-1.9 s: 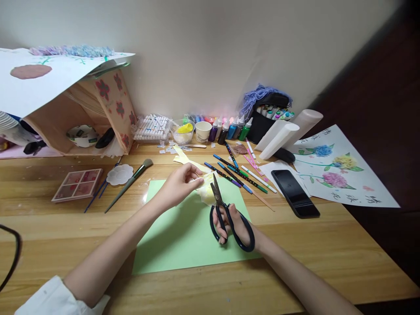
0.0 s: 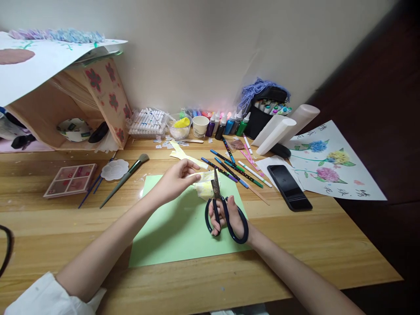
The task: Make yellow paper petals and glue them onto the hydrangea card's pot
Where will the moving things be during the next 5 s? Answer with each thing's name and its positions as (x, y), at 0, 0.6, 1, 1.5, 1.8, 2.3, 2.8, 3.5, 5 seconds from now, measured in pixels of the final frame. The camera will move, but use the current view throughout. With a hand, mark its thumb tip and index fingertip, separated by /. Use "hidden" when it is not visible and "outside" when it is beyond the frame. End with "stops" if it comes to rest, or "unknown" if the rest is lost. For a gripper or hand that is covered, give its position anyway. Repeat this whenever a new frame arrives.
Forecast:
left hand: (203, 176)/(199, 171) (198, 171)/(194, 166) (198, 170)/(193, 163) (204, 178)/(202, 172) (202, 176)/(198, 169) (198, 171)/(194, 166) (205, 177)/(201, 172) (199, 172)/(195, 166) (201, 173)/(195, 168)
right hand: (231, 194)/(209, 215) (228, 193)/(216, 211) (233, 198)/(207, 222) (231, 201)/(209, 219) (220, 203)/(211, 215) (231, 199)/(207, 220) (227, 202)/(208, 221) (217, 200)/(213, 214) (218, 197)/(210, 213)

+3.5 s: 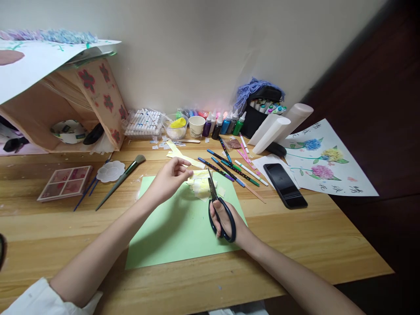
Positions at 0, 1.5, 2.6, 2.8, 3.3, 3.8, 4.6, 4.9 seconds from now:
black scissors: (216, 204) (214, 203) (217, 198) (219, 200) (214, 207) (216, 203) (234, 187) (217, 204)
yellow paper strip: (193, 162) (193, 162) (194, 163) (198, 159) (197, 179) (193, 178) (212, 187) (197, 163)
left hand: (195, 172)/(191, 167) (196, 173)/(191, 168) (194, 163)/(191, 162) (197, 160)/(190, 163) (202, 180)/(195, 183) (200, 179)/(190, 184) (211, 186)/(206, 193) (196, 165)/(191, 172)
right hand: (213, 200)/(209, 214) (213, 197)/(207, 213) (230, 180)/(206, 207) (228, 180)/(208, 210) (221, 200)/(205, 220) (213, 200)/(211, 214) (220, 183)/(219, 196) (227, 195)/(207, 215)

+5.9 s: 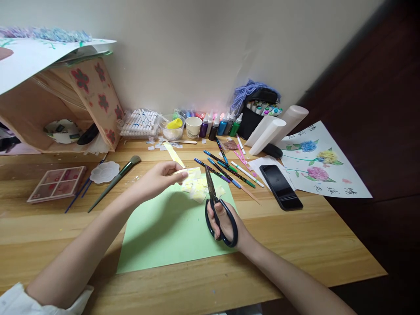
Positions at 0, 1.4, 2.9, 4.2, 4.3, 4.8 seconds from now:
yellow paper strip: (192, 173) (191, 176) (184, 180) (196, 170) stops
left hand: (191, 174)/(185, 180) (192, 173)/(186, 180) (180, 165)/(177, 173) (192, 171)/(186, 185) stops

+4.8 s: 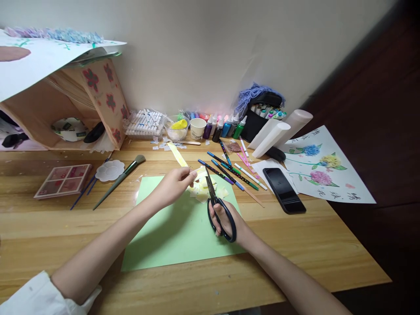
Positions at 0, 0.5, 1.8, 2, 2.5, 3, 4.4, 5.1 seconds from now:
yellow paper strip: (178, 155) (178, 155) (178, 155) (178, 155) (178, 155) (177, 156) (201, 169) (201, 175)
left hand: (199, 172)/(192, 186) (202, 175)/(193, 189) (200, 176)/(193, 189) (199, 176)/(193, 188) (199, 175)/(191, 188) (181, 155)/(171, 150) (185, 173)/(199, 173) (192, 176)/(204, 178)
right hand: (214, 204)/(209, 214) (234, 202)/(210, 216) (221, 212)/(203, 224) (215, 212)/(205, 222) (214, 204)/(205, 217) (231, 183)/(210, 209) (222, 194)/(205, 218) (219, 203)/(211, 215)

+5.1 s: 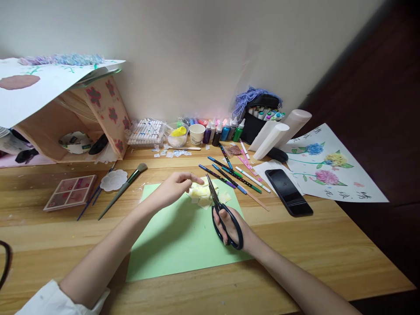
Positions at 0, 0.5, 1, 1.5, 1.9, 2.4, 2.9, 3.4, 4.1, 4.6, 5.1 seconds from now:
left hand: (192, 182)/(204, 184) (197, 178)/(193, 172) (204, 185)/(198, 177) (197, 179)/(191, 171) (201, 183)/(196, 175) (200, 181)/(194, 174) (199, 179)/(194, 173) (200, 179)/(196, 174) (201, 181)/(197, 175) (197, 177)/(192, 171) (197, 177)/(193, 171)
right hand: (220, 209)/(214, 221) (228, 202)/(206, 228) (222, 212)/(210, 229) (230, 196)/(212, 219) (228, 205)/(208, 228) (218, 207)/(212, 220) (228, 205)/(206, 226) (218, 207)/(212, 221) (230, 203)/(213, 221) (234, 197)/(209, 224) (228, 210)/(209, 230)

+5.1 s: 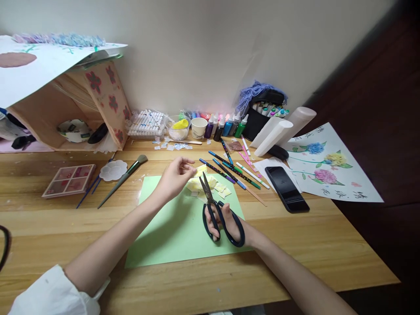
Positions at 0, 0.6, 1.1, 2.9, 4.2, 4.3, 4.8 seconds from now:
black scissors: (214, 207) (214, 206) (219, 205) hidden (230, 167) stops
left hand: (198, 170)/(194, 164) (203, 174)/(199, 169) (196, 175)/(193, 172) (219, 197)/(221, 198) (177, 181)/(180, 180) (177, 181)/(179, 181) (182, 185)/(183, 188)
right hand: (228, 203)/(207, 221) (216, 207)/(210, 218) (234, 182)/(208, 215) unknown

